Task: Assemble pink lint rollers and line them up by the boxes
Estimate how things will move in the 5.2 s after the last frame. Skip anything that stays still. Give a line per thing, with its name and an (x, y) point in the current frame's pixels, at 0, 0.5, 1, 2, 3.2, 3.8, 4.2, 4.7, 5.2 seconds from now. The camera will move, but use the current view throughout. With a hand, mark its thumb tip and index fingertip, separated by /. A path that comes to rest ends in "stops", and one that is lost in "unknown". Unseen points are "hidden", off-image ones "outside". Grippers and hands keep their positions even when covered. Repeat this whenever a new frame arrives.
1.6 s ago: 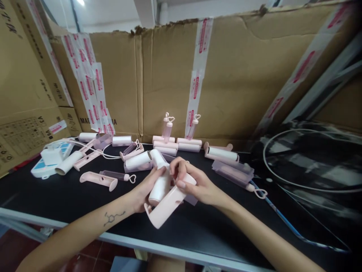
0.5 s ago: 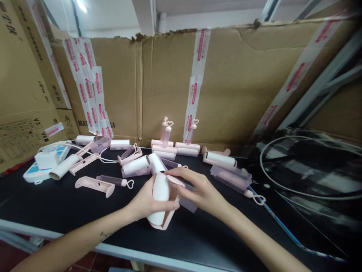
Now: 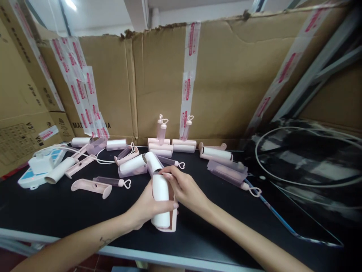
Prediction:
white lint roll: (161, 199) (162, 201) (147, 184) (137, 177) (142, 181) (203, 195) (202, 210) (192, 217) (196, 221)
pink roller frame: (173, 208) (174, 207) (155, 185) (146, 178) (151, 181) (192, 184) (191, 196) (184, 205) (184, 204)
translucent handle with heart loop: (170, 162) (170, 162) (170, 161) (185, 171) (180, 177) (200, 159) (198, 170) (191, 183) (186, 177)
translucent purple roller cover: (185, 195) (185, 195) (185, 195) (185, 195) (185, 195) (185, 195) (195, 217) (190, 218) (190, 220)
left hand: (179, 203)/(169, 181) (182, 206)/(171, 187) (160, 175)/(158, 172) (145, 162)/(153, 164) (151, 168)/(150, 166) (164, 189)/(157, 168) (182, 223)/(169, 180) (180, 222)/(170, 182) (180, 220)/(172, 190)
right hand: (165, 174)/(161, 177) (166, 173)/(153, 173) (179, 166)/(179, 162) (196, 172)/(194, 166) (187, 170)/(192, 167) (193, 147)/(202, 147) (190, 157)/(198, 154) (181, 180)/(189, 177) (182, 174)/(186, 174)

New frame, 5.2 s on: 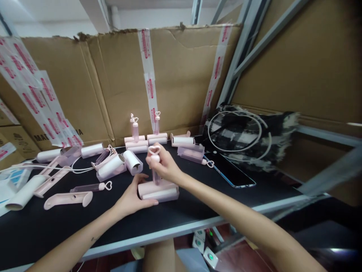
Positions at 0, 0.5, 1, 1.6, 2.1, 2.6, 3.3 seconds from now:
white lint roll: (160, 195) (158, 181) (160, 191) (161, 191) (170, 159) (163, 144) (160, 146)
pink roller frame: (158, 187) (158, 171) (160, 182) (160, 183) (172, 151) (163, 139) (159, 140)
translucent handle with heart loop: (155, 165) (172, 152) (167, 161) (159, 162) (177, 129) (160, 126) (159, 128)
translucent purple roller cover: (162, 198) (160, 193) (162, 197) (163, 197) (170, 161) (163, 147) (160, 148)
translucent purple roller cover: (191, 152) (191, 152) (191, 152) (191, 152) (191, 152) (191, 152) (189, 144)
left hand: (157, 202)/(149, 179) (157, 200)/(148, 178) (156, 201)/(148, 177) (157, 202)/(148, 178) (157, 205)/(144, 172) (156, 194)/(149, 176) (154, 194)/(150, 176)
right hand: (149, 163)/(153, 162) (174, 133)/(181, 135) (161, 147)/(167, 151) (150, 157)/(156, 155) (171, 116)/(174, 117) (157, 122)/(157, 116) (194, 148)/(194, 141)

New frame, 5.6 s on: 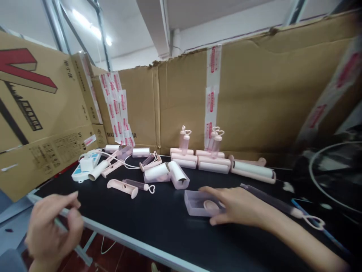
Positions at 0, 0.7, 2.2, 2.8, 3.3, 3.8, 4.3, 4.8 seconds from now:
translucent purple roller cover: (203, 204) (238, 194) stops
white lint roll: (98, 170) (93, 174) (243, 166) (264, 162) (266, 162) (287, 160) (249, 168) (209, 189)
round pink end cap: (211, 206) (239, 177) hidden hidden hidden hidden hidden hidden
round pink end cap: (233, 200) (233, 200) (233, 200) hidden hidden hidden (208, 180) (210, 187)
left hand: (78, 209)/(78, 199) (88, 181)/(88, 165) (192, 198)/(191, 176) (239, 199)/(248, 205) (251, 199)/(245, 194) (265, 194)/(252, 188) (218, 171)/(218, 170) (193, 175)/(202, 179)
right hand: (214, 220)/(201, 193) (232, 178)/(227, 162) (260, 162)/(245, 162) (284, 163)/(277, 167) (289, 165)/(284, 167) (309, 165)/(301, 165) (285, 164)/(272, 161) (228, 186)/(220, 177)

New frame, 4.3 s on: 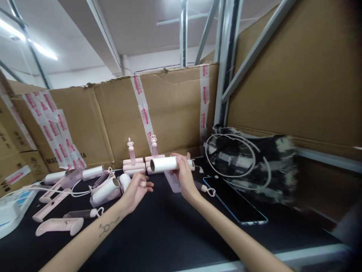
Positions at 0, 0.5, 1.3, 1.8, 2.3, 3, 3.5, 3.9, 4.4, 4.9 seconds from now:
white lint roll: (165, 164) (142, 191) (147, 207) (148, 207) (140, 198) (142, 202) (141, 209) (143, 213) stops
pink roller frame: (170, 159) (170, 159) (170, 159) (180, 156) (172, 169) (151, 203) (152, 215) stops
round pink end cap: (143, 183) (144, 188) (148, 198) (150, 198) hidden hidden hidden hidden hidden hidden
left hand: (146, 173)/(147, 172) (131, 182)/(138, 183) (154, 216)/(145, 187) (154, 217)/(150, 196) (145, 197)/(135, 181) (150, 204)/(138, 184) (150, 212)/(147, 190) (157, 216)/(150, 198) (156, 217)/(153, 204) (155, 216)/(153, 206)
right hand: (178, 156)/(174, 156) (151, 184)/(148, 177) (151, 189)/(144, 175) (177, 145)/(179, 144) unknown

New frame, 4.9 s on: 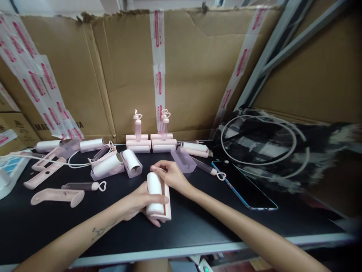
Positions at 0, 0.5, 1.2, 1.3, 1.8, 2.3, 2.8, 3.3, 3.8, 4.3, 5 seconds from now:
translucent purple roller cover: (183, 160) (183, 160) (182, 162) (178, 161) (166, 171) (149, 167) (173, 150) (153, 163) (149, 167) (151, 201) (175, 208)
white lint roll: (155, 194) (159, 199) (138, 172) (139, 175) (141, 171) (143, 175) (151, 167) (152, 163) (148, 168) (155, 199) (172, 205)
pink roller frame: (167, 198) (170, 199) (149, 173) (151, 176) (152, 170) (136, 179) (145, 177) (142, 172) (136, 167) (153, 188) (171, 195)
translucent handle with heart loop: (208, 168) (208, 168) (208, 168) (208, 168) (208, 168) (208, 168) (208, 168) (208, 168) (208, 168) (194, 159) (184, 166)
left hand: (171, 200)/(163, 187) (171, 197)/(164, 177) (146, 164)/(147, 164) (150, 168)/(147, 163) (141, 159)/(146, 157) (124, 153)/(141, 153) (132, 158)/(140, 152) (128, 153)/(145, 149) (141, 158)/(139, 148) (156, 201)/(155, 179) (170, 211)/(169, 192)
right hand: (151, 167)/(151, 172) (167, 151)/(148, 159) (178, 155)/(184, 149) (175, 161)/(177, 153) (166, 164)/(165, 159) (155, 179)/(153, 156) (176, 151)/(179, 140) (162, 167)/(154, 156) (162, 164)/(154, 158) (191, 161)/(200, 164) (187, 146)/(186, 158)

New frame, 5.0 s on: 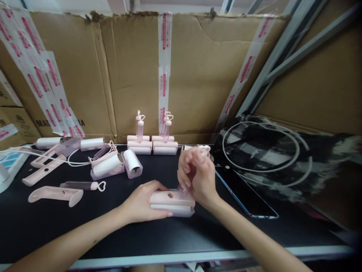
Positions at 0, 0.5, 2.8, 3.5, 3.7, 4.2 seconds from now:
translucent purple roller cover: (175, 212) (175, 212) (185, 145) stops
white lint roll: (173, 208) (171, 209) (185, 143) stops
pink roller frame: (172, 198) (167, 200) (184, 138) stops
translucent handle with heart loop: (189, 170) (178, 172) hidden (188, 124) stops
white lint roll: (202, 151) (202, 151) (202, 151) (170, 182) (166, 193) (184, 169)
pink roller frame: (204, 157) (204, 157) (204, 157) (164, 190) (184, 208) (180, 199)
left hand: (170, 214)/(169, 195) (170, 213)/(168, 194) (163, 191)/(160, 182) (164, 198)/(155, 172) (162, 196)/(155, 172) (161, 198)/(157, 177)
right hand: (192, 149)/(190, 161) (169, 156)/(175, 167) unknown

